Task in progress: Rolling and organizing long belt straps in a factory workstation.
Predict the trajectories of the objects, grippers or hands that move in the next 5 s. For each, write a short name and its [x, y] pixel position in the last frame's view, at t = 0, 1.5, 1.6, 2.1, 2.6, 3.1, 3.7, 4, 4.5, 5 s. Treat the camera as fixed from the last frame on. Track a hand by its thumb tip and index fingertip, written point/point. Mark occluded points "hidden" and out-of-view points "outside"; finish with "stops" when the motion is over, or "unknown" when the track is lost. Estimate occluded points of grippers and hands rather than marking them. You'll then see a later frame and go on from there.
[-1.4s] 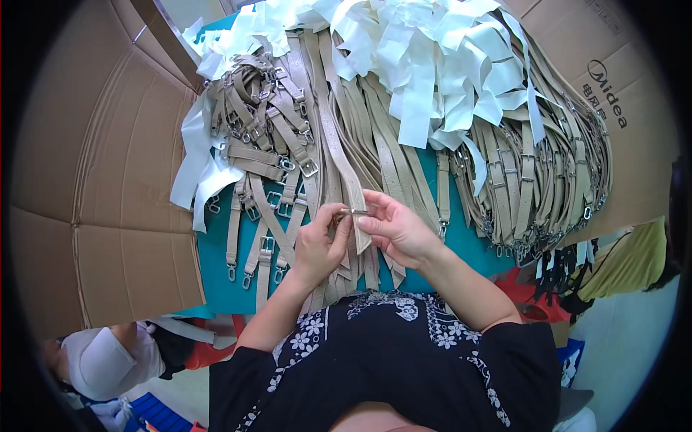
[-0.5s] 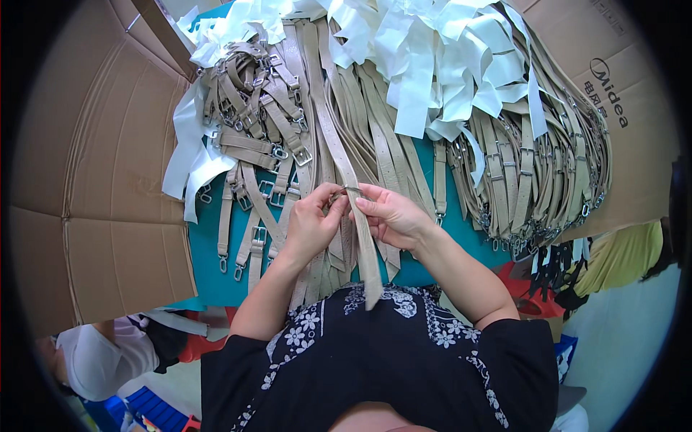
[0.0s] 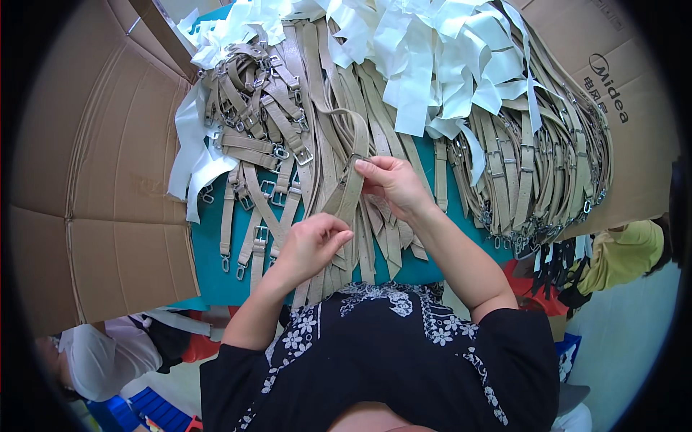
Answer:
long beige strap: [360, 132] [327, 148] [331, 141] [335, 150] [411, 79] [544, 32] hidden hidden hidden hidden
short beige buckle strap: [335, 198] [341, 236] [350, 233] [372, 221] [511, 158] [596, 123] hidden hidden hidden hidden
long beige strap: hidden hidden hidden hidden hidden hidden [318, 71] [349, 99] [383, 97] [391, 105]
short beige buckle strap: hidden hidden hidden hidden hidden hidden hidden hidden [245, 53] [327, 197]
left hand: [348, 234]/[340, 228] [334, 207]/[320, 206] [338, 211]/[326, 212] [384, 267]/[370, 277] [313, 23]/[322, 24] outside [314, 68]/[315, 79] [291, 69]/[284, 69] [263, 55]/[266, 58] [323, 206]/[333, 206]
right hand: [359, 161]/[356, 168] [332, 175]/[338, 188] [333, 171]/[339, 185] [358, 168]/[358, 181] [499, 171]/[512, 127] [598, 107]/[606, 103] [324, 99]/[323, 104] [361, 115]/[346, 123] [370, 160]/[366, 167] [373, 130]/[371, 141]

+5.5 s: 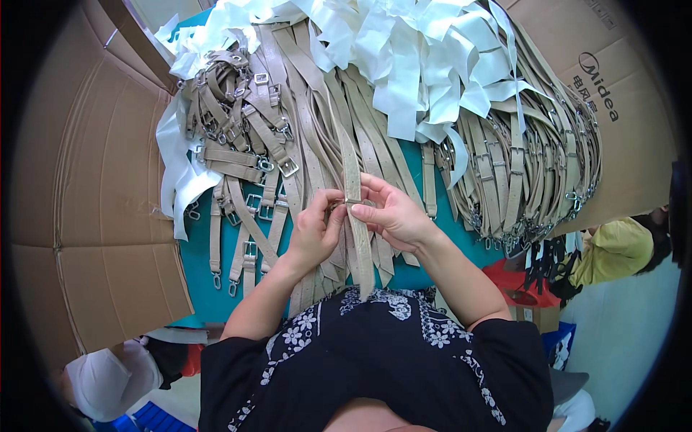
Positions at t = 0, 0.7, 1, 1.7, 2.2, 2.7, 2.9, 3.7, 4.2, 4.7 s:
long beige strap: [348, 151] [347, 168] [357, 172] [345, 182] [367, 152] [346, 152] [349, 153] [373, 115] [355, 83] [355, 81]
short beige buckle strap: [338, 204] [340, 205] [345, 209] [351, 214] [357, 238] [348, 256] [349, 257] [435, 226] [439, 196] [449, 213]
long beige strap: hidden hidden hidden hidden hidden hidden hidden hidden [305, 141] [320, 150]
left hand: [343, 207]/[341, 197] [346, 205]/[343, 197] [350, 213]/[347, 205] [352, 220]/[350, 222] [347, 234]/[332, 222] [346, 223]/[340, 219] [341, 226]/[330, 225] [391, 270]/[382, 281] [298, 142]/[288, 147] [314, 138]/[322, 140]
right hand: [354, 207]/[344, 181] [357, 239]/[343, 200] [352, 235]/[346, 201] [370, 217]/[354, 213] [365, 193]/[364, 197] [348, 210]/[349, 217] [350, 207]/[350, 215] [426, 162]/[419, 162] [409, 160]/[418, 145] [343, 174]/[322, 192]

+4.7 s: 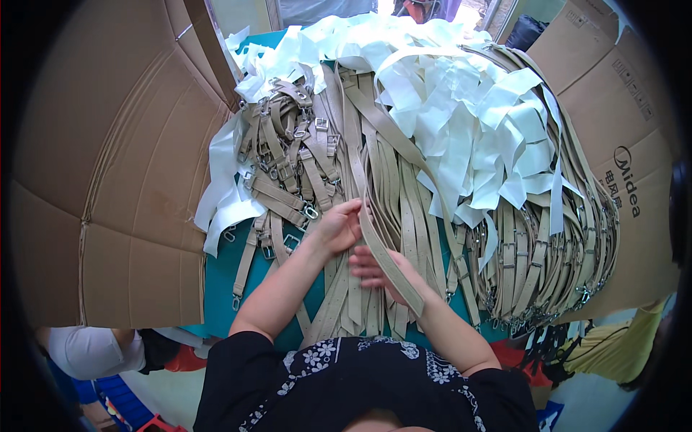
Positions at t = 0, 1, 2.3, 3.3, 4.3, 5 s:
long beige strap: [364, 211] [379, 223] [365, 225] [359, 234] [384, 219] [355, 220]
short beige buckle strap: hidden [302, 94] [355, 267] [360, 269] [358, 268] [342, 300]
left hand: [361, 198]/[368, 202] [312, 99]/[314, 97] [356, 262]/[356, 259] [365, 271]/[362, 272] [363, 302]/[347, 289] [349, 272]/[335, 268]
right hand: [381, 240]/[357, 251] [388, 294]/[398, 302] [365, 296]/[375, 257] [376, 265]/[365, 259] [385, 246]/[378, 249] [354, 257]/[356, 271]

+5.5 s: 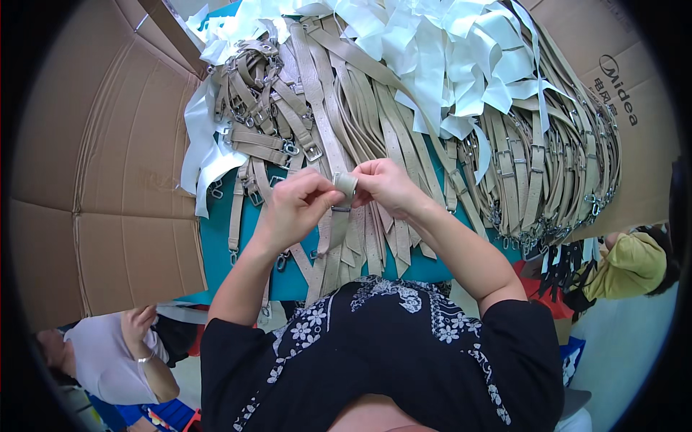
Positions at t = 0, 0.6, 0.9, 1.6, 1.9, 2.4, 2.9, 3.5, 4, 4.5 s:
long beige strap: [333, 146] [335, 157] [377, 97] [359, 52] [364, 54] [366, 65] [366, 65] [366, 65] hidden hidden
short beige buckle strap: [339, 224] [366, 227] [458, 170] hidden hidden hidden hidden hidden hidden hidden
long beige strap: hidden hidden hidden hidden [308, 73] [318, 94] [362, 105] [359, 152] [358, 147] [344, 160]
short beige buckle strap: hidden hidden hidden hidden hidden hidden [273, 68] [297, 156] [337, 203] [343, 188]
left hand: [335, 198]/[328, 194] [364, 246]/[350, 247] [375, 197]/[364, 198] [332, 21]/[339, 28] [313, 56]/[298, 58] [301, 42]/[305, 50] [283, 87]/[274, 83] [289, 146]/[300, 131] [336, 213]/[339, 199] [341, 195]/[339, 182]
right hand: [343, 175]/[347, 187] [355, 179]/[353, 186] [431, 106]/[435, 111] [388, 102]/[375, 86] [390, 94]/[388, 81] [306, 88]/[306, 95] [380, 114]/[364, 109] [374, 192]/[383, 203] [359, 167]/[359, 175] [364, 230]/[369, 188]

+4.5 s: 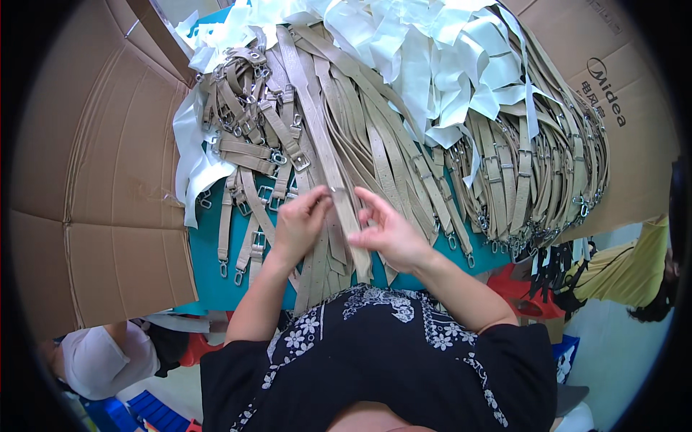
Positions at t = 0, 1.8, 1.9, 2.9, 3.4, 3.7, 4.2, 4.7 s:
long beige strap: [331, 167] [337, 154] [344, 154] [306, 138] [320, 153] [325, 155] [355, 97] [383, 79]
short beige buckle strap: [330, 195] [348, 193] [346, 196] [332, 228] [347, 232] [358, 238] [427, 140] [446, 172]
left hand: [328, 202]/[326, 190] [344, 208]/[342, 198] [342, 209]/[337, 200] [314, 195]/[299, 195] [344, 223]/[329, 226] [358, 237]/[346, 246] [309, 84]/[302, 91] [312, 40]/[308, 43]
right hand: [352, 238]/[356, 195] [356, 191]/[348, 197] [356, 186]/[352, 195] [321, 183]/[325, 200] [338, 174]/[342, 189] [340, 177]/[342, 189] [419, 125]/[419, 109] [428, 153]/[430, 138]

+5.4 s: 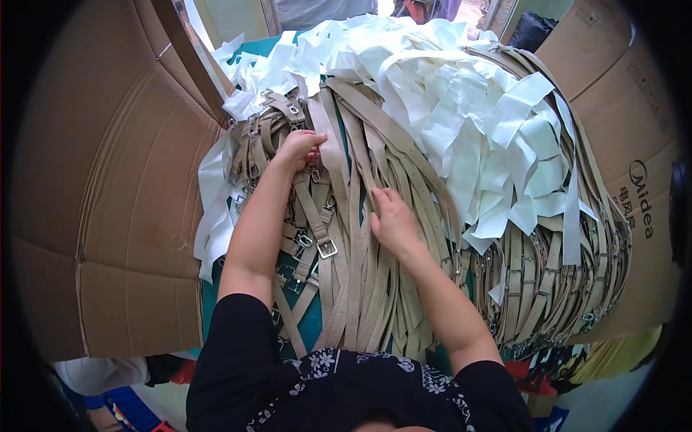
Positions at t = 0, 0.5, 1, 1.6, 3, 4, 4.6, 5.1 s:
long beige strap: [337, 178] [371, 215] [386, 244] [394, 250] [386, 281] [357, 277] [356, 287] [394, 257]
short beige buckle strap: hidden hidden hidden [295, 170] [361, 320] [358, 305] [359, 318] [367, 307]
left hand: [330, 136]/[327, 138] [358, 150]/[354, 151] [333, 164]/[312, 161] [299, 160]/[315, 164] [364, 325]/[367, 313] [363, 311]/[361, 306] [369, 321]/[367, 318] [368, 326]/[360, 308]
right hand: [370, 215]/[377, 192] [378, 245]/[368, 247] [411, 288]/[406, 284] [422, 296]/[414, 296] [379, 337]/[375, 326] [373, 327]/[365, 302] [401, 316]/[374, 308] [381, 303]/[380, 303]

